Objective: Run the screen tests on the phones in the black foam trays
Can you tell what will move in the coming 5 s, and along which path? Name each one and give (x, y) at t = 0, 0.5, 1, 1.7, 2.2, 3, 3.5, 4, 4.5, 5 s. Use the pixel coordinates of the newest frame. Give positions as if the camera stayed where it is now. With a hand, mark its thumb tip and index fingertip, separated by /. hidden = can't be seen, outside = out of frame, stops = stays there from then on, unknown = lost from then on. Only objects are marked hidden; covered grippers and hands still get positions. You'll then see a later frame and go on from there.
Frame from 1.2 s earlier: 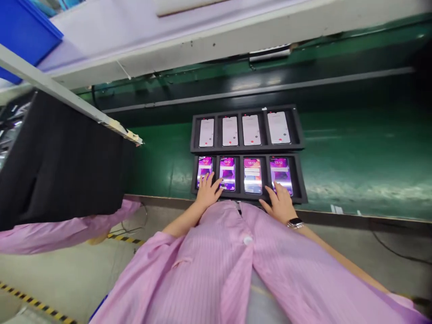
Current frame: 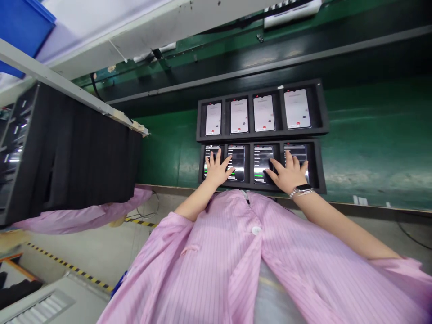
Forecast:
left hand: (233, 169)/(230, 158) (237, 191)/(233, 183) (230, 186)/(228, 173) (234, 168)/(232, 157) (231, 174)/(227, 162) (233, 182)/(232, 170) (235, 188)/(237, 176) stops
right hand: (266, 170)/(271, 161) (274, 186)/(277, 181) (268, 190)/(271, 178) (265, 168)/(270, 158) (259, 178)/(265, 162) (260, 183)/(262, 170) (258, 187)/(256, 178) stops

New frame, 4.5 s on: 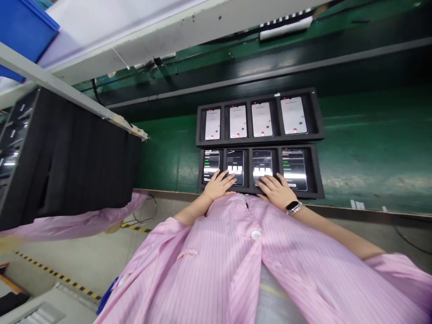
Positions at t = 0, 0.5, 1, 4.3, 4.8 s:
yellow sticker sheet: hidden hidden hidden (333, 97) (262, 171)
right hand: (258, 191)/(255, 181) (258, 191)/(255, 182) (253, 185)/(256, 170) (351, 105)/(341, 99) (274, 175)/(275, 172)

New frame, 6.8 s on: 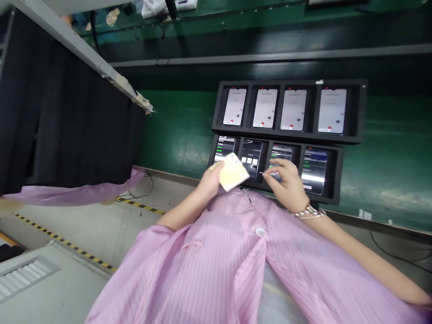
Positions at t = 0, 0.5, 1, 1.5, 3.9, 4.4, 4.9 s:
blue smartphone: (234, 106) (234, 106) (234, 106) (234, 106) hidden hidden (268, 142)
yellow sticker sheet: (233, 172) (189, 166) (197, 163) (195, 168) (195, 168) (195, 168) hidden
left hand: (224, 159)/(226, 160) (185, 159)/(179, 156) (203, 164)/(190, 153) (224, 171)/(216, 158) unknown
right hand: (265, 174)/(265, 176) (252, 172)/(255, 165) (293, 187)/(305, 173) (305, 192)/(316, 181) unknown

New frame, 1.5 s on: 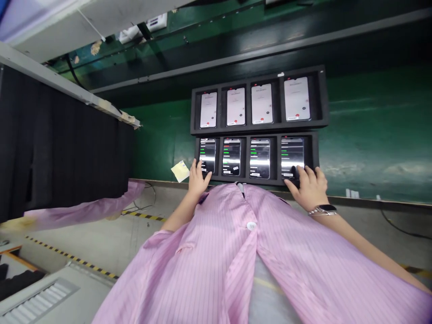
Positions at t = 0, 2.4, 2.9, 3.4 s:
blue smartphone: (209, 109) hidden hidden (189, 143)

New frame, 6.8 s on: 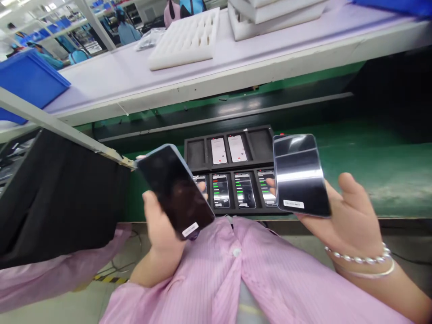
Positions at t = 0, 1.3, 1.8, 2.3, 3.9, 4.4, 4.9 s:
blue smartphone: (175, 192) (209, 173) (195, 145) (198, 152) stops
blue smartphone: (219, 150) (219, 150) (219, 150) (219, 150) outside (129, 198) (200, 184)
blue smartphone: (237, 148) (237, 148) (237, 148) (237, 148) hidden hidden (347, 200)
blue smartphone: (301, 175) (274, 167) (264, 140) (261, 145) stops
left hand: (164, 183)/(191, 181) (209, 184)/(203, 167) (194, 144)/(194, 143) (212, 141)/(209, 140) (14, 208)/(15, 173) unknown
right hand: (331, 165)/(289, 167) (291, 163)/(267, 159) (267, 135)/(267, 136) (238, 138)/(239, 135) unknown

